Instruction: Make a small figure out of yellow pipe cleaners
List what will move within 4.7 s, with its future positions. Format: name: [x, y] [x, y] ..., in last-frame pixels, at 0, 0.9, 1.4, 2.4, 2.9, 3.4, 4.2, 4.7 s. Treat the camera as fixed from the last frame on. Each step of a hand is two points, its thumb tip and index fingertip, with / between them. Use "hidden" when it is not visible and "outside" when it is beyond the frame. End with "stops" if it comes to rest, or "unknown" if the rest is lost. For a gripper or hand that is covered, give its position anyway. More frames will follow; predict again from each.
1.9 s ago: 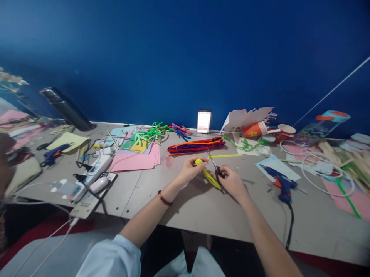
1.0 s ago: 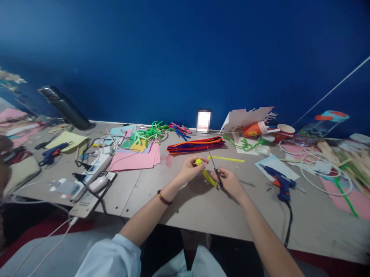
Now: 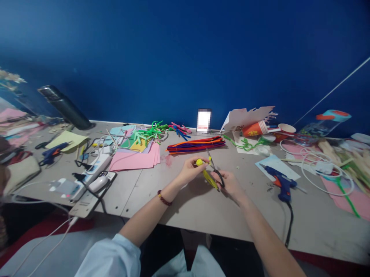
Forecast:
yellow pipe cleaner figure: [205, 171] [205, 171] [203, 170] [204, 179] [205, 178] [208, 174] [209, 175] [199, 165]
black-handled scissors: [216, 171] [217, 168] [219, 164] [215, 171] stops
left hand: [209, 165]/[209, 162] [208, 163]/[208, 161] [203, 159]/[203, 153] [214, 172]/[214, 165] [213, 170]/[213, 162] [211, 167]/[208, 168] [213, 168]/[210, 169] [202, 159]/[200, 160]
right hand: [211, 173]/[215, 182] [213, 170]/[216, 181] [219, 170]/[223, 172] [213, 173]/[212, 172] [213, 171]/[212, 173] [217, 169]/[216, 168] [214, 172]/[213, 167] [204, 181]/[202, 177]

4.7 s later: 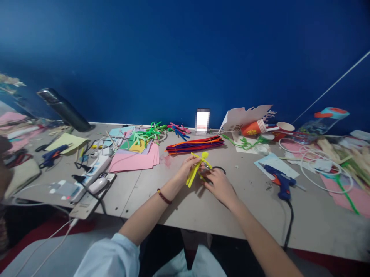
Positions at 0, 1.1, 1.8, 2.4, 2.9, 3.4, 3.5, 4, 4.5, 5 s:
yellow pipe cleaner figure: [198, 165] [200, 162] [204, 161] [210, 168] [210, 173] [211, 173] [212, 173] [212, 172] [213, 173] [215, 174]
left hand: [201, 159]/[199, 160] [202, 158]/[201, 160] [204, 160]/[204, 161] [210, 167]/[209, 168] [213, 173]/[212, 174] [214, 178]/[213, 176] stops
right hand: [204, 181]/[202, 177] [215, 168]/[215, 167] [219, 171]/[214, 167] [219, 168]/[216, 168] [218, 170]/[214, 169] [217, 169]/[213, 169] [217, 169]/[214, 169] [218, 169]/[214, 168] [218, 169]/[215, 167] [218, 167]/[225, 155]

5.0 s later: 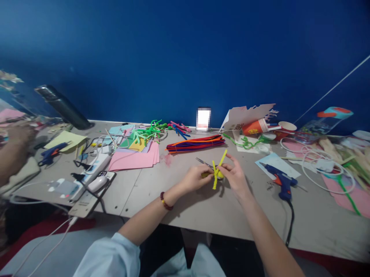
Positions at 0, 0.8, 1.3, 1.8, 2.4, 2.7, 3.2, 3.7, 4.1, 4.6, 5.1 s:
yellow pipe cleaner figure: [216, 173] [215, 170] [207, 169] [206, 168] [207, 169] [207, 170] [205, 167] [209, 168] [210, 169] stops
left hand: [212, 176]/[215, 176] [216, 171]/[213, 172] [213, 166]/[209, 169] [210, 165]/[207, 169] [211, 167]/[209, 162] [211, 166]/[209, 164] [208, 163]/[204, 162] [208, 163]/[206, 161] [207, 163]/[207, 164] [211, 165]/[209, 167] [211, 164]/[209, 167]
right hand: [219, 166]/[226, 154] [216, 171]/[214, 169] [215, 170]/[213, 170] [214, 169]/[212, 169] [216, 167]/[215, 167] [216, 167]/[215, 167] [213, 170]/[211, 166] [213, 170]/[211, 167] [218, 171]/[212, 166] [215, 172]/[210, 169] [215, 171]/[211, 169]

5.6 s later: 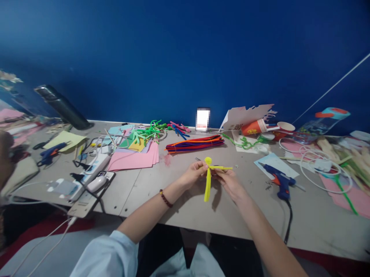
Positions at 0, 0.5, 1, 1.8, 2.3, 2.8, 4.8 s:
left hand: [210, 167]/[209, 171] [216, 173]/[210, 177] [210, 165]/[206, 170] [209, 165]/[208, 169] [215, 175]/[213, 177] [213, 170]/[209, 172] [212, 171]/[207, 172]

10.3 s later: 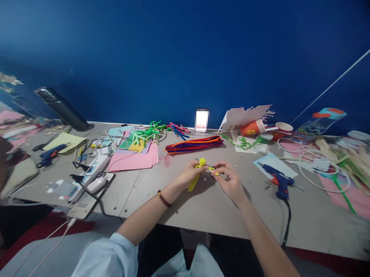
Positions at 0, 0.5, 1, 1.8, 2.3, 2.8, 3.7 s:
yellow pipe cleaner figure: [199, 171] [201, 172] [207, 173] [208, 182] [206, 177] [203, 174] [204, 182]
left hand: [210, 168]/[208, 169] [207, 165]/[205, 168] [210, 168]/[209, 167] [214, 178]/[212, 179] [209, 168]/[207, 171] [207, 163]/[206, 166] [211, 173]/[210, 176]
right hand: [214, 173]/[212, 175] [217, 168]/[214, 169] [218, 168]/[218, 168] [215, 169]/[216, 171] [217, 172]/[215, 172] [217, 169]/[214, 170] [214, 171]/[212, 172]

